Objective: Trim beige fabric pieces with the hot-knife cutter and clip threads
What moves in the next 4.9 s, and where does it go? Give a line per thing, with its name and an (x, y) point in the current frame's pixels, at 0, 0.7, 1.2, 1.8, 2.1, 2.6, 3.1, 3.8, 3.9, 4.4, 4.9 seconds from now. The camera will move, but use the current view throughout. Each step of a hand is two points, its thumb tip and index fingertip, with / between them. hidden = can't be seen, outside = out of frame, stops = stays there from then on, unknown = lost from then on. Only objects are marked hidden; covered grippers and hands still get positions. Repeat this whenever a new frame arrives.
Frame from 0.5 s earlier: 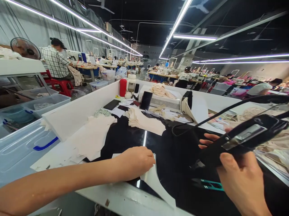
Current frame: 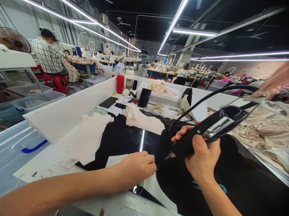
beige fabric piece: (149, 182) (148, 184) (144, 176) (144, 176) (143, 176) (144, 177) (143, 176) (143, 176) (143, 176) (145, 183) (146, 188)
black hot-knife cutter: (209, 130) (195, 126) (198, 127) (195, 126) (195, 125) (197, 126) (196, 127) (194, 128) stops
left hand: (148, 169)/(147, 175) (148, 170)/(148, 176) (149, 160)/(147, 155) (148, 161)/(148, 159) (148, 161)/(148, 156) (149, 161)/(148, 161) (147, 161)/(149, 162) (147, 161)/(150, 158) (147, 162)/(150, 158) (152, 173)/(147, 174) (146, 170)/(147, 176)
right hand: (192, 133)/(197, 126) (182, 129)/(181, 126) (185, 129)/(185, 124) (183, 128)/(184, 121) (185, 128)/(184, 120) (184, 127)/(185, 120) (188, 129)/(184, 120) (185, 130)/(183, 124) (182, 130)/(181, 122) (179, 132)/(181, 123) (179, 131)/(180, 126)

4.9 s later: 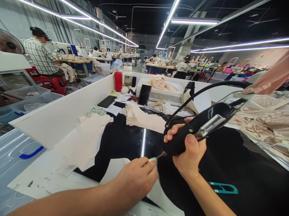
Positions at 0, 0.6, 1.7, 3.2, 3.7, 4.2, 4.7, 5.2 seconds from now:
beige fabric piece: (150, 191) (149, 191) (150, 193) (150, 188) (123, 161) (127, 161) stops
black hot-knife cutter: (200, 128) (201, 127) (200, 128) (211, 126) (268, 159) (258, 160) (258, 160) (261, 159)
left hand: (149, 173)/(150, 178) (151, 173)/(154, 173) (151, 173)/(153, 173) (149, 168)/(150, 173) (158, 171)/(161, 168) (169, 199)/(170, 184) stops
right hand: (186, 132)/(185, 126) (186, 132)/(185, 126) (185, 132)/(184, 123) (189, 132)/(195, 117) (226, 155)/(237, 144) (220, 158)/(228, 145) (220, 160)/(225, 146) (222, 156)/(229, 144)

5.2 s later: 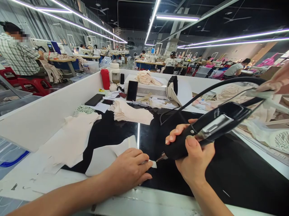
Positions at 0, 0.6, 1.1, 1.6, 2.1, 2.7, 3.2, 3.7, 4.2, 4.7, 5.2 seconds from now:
black hot-knife cutter: (206, 130) (206, 131) (210, 134) (210, 135) (209, 135) (206, 131) (205, 130) (193, 124) (188, 124) (197, 127) (195, 130)
left hand: (151, 177)/(153, 166) (151, 176)/(153, 167) (151, 175)/(153, 166) (150, 174)/(152, 166) (150, 173)/(151, 164) (146, 161)/(146, 161) (143, 159)/(148, 160) stops
right hand: (182, 132)/(190, 123) (182, 135)/(188, 125) (186, 137)/(191, 126) (186, 139)/(193, 128) (187, 139)/(194, 127) (186, 138)/(191, 125) (186, 136)/(190, 124) (175, 126)/(181, 118) (170, 126)/(177, 119) (177, 129)/(185, 121) (174, 134)/(180, 124)

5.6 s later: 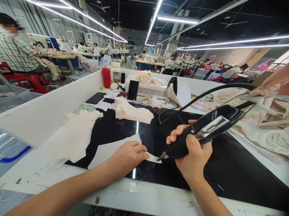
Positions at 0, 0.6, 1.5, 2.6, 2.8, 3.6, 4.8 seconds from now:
beige fabric piece: (119, 146) (114, 145) (133, 173) (134, 171) (133, 172) stops
black hot-knife cutter: (204, 131) (197, 130) (193, 117) (201, 123) (200, 122) (186, 122) (189, 125)
left hand: (144, 157)/(148, 158) (143, 155)/(147, 154) (146, 154)/(142, 158) (152, 165)/(161, 151) (153, 167)/(159, 152) (149, 165)/(152, 153) (152, 167)/(152, 156)
right hand: (184, 133)/(190, 124) (180, 131)/(187, 123) (178, 119)/(183, 118) (187, 123)/(190, 119) (184, 124)/(187, 121) (170, 125)/(174, 123) (174, 127)/(178, 124)

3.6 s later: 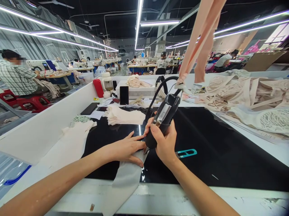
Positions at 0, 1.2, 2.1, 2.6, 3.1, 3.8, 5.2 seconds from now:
beige fabric piece: (127, 176) (128, 177) (128, 179) (130, 173) (131, 177) (131, 161) (128, 165)
black hot-knife cutter: (163, 118) (167, 121) (168, 124) (164, 126) (163, 124) (167, 128) (157, 116)
left hand: (144, 166)/(147, 154) (146, 168)/(146, 156) (144, 170)/(147, 155) (144, 165)/(146, 152) (132, 166)/(133, 168) (131, 149)/(140, 149) (134, 150)/(139, 151)
right hand: (149, 124)/(154, 121) (153, 125)/(158, 122) (152, 130)/(158, 121) (150, 132)/(156, 123) (149, 130)/(156, 121) (152, 133)/(157, 123) (145, 120)/(153, 112)

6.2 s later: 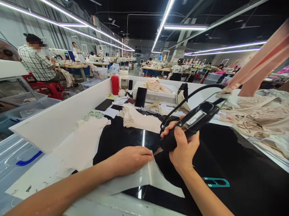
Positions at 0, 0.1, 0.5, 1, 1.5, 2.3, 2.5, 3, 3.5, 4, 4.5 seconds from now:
beige fabric piece: (144, 175) (144, 175) (143, 175) (141, 177) (141, 179) (144, 178) (144, 178) (144, 178) (144, 178) (137, 167) (136, 165)
black hot-knife cutter: (190, 125) (189, 125) (198, 128) (193, 131) (201, 136) (202, 133) (198, 133) (196, 134) (201, 138) (241, 161) (245, 159)
left hand: (146, 160)/(154, 161) (146, 160)/(153, 160) (147, 161)/(153, 162) (147, 163)/(152, 163) (155, 169)/(154, 168) (152, 172)/(155, 170) (152, 172)/(155, 170) (148, 171)/(155, 173) (148, 170)/(155, 172) (159, 181)/(162, 180) (152, 180)/(158, 181)
right hand: (173, 125)/(180, 121) (173, 125)/(179, 122) (179, 130)/(186, 124) (175, 130)/(184, 125) (180, 136)/(190, 129) (182, 134)/(188, 129) (180, 134)/(186, 127) (179, 135)/(185, 129) (183, 139)/(189, 130) (211, 159)/(218, 147) (212, 157)/(218, 145)

